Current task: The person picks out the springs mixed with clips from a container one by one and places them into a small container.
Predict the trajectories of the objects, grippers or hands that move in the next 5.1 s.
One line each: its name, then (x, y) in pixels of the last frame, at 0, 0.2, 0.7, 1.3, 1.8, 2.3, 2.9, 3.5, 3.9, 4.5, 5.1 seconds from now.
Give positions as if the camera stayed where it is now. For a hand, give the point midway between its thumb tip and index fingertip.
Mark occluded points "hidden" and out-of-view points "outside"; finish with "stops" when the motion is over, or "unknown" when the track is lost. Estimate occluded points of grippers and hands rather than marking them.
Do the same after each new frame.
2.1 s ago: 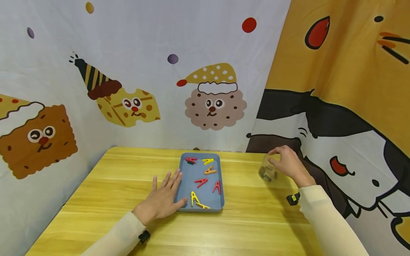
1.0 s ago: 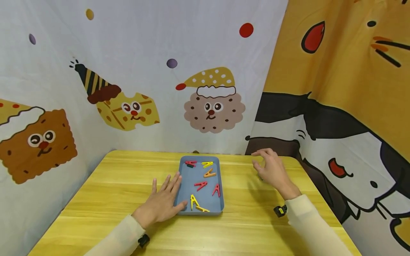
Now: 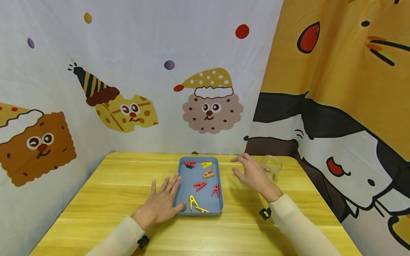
right hand: (233, 166) (230, 167) (221, 167) (212, 165) (207, 164) (201, 163) (194, 164) (191, 167) (190, 169) stops

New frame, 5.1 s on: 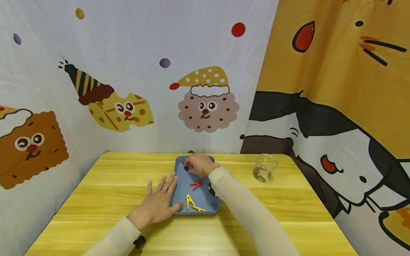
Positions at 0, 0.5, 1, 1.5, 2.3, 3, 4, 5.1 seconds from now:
small black spring: (186, 169) (188, 170) (189, 168) (191, 169) (193, 169) (197, 169) (214, 168) (234, 163)
right hand: (187, 170) (188, 172) (190, 171) (191, 171) (194, 172) (198, 171) (215, 170) (234, 165)

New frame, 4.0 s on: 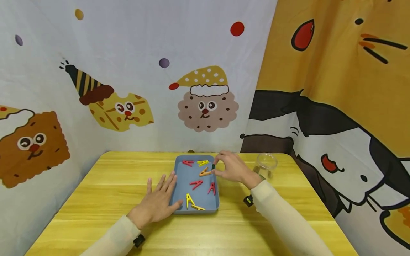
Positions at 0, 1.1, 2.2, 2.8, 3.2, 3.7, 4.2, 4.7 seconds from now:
small black spring: (213, 167) (233, 162) (249, 160) (259, 157) (262, 157) (267, 156) (269, 159) hidden
right hand: (214, 169) (234, 164) (251, 161) (261, 160) (264, 159) (269, 159) stops

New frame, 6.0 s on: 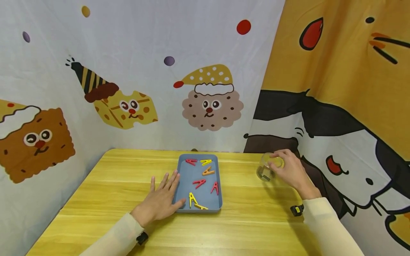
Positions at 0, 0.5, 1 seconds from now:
right hand: (272, 161) (267, 165) (263, 173)

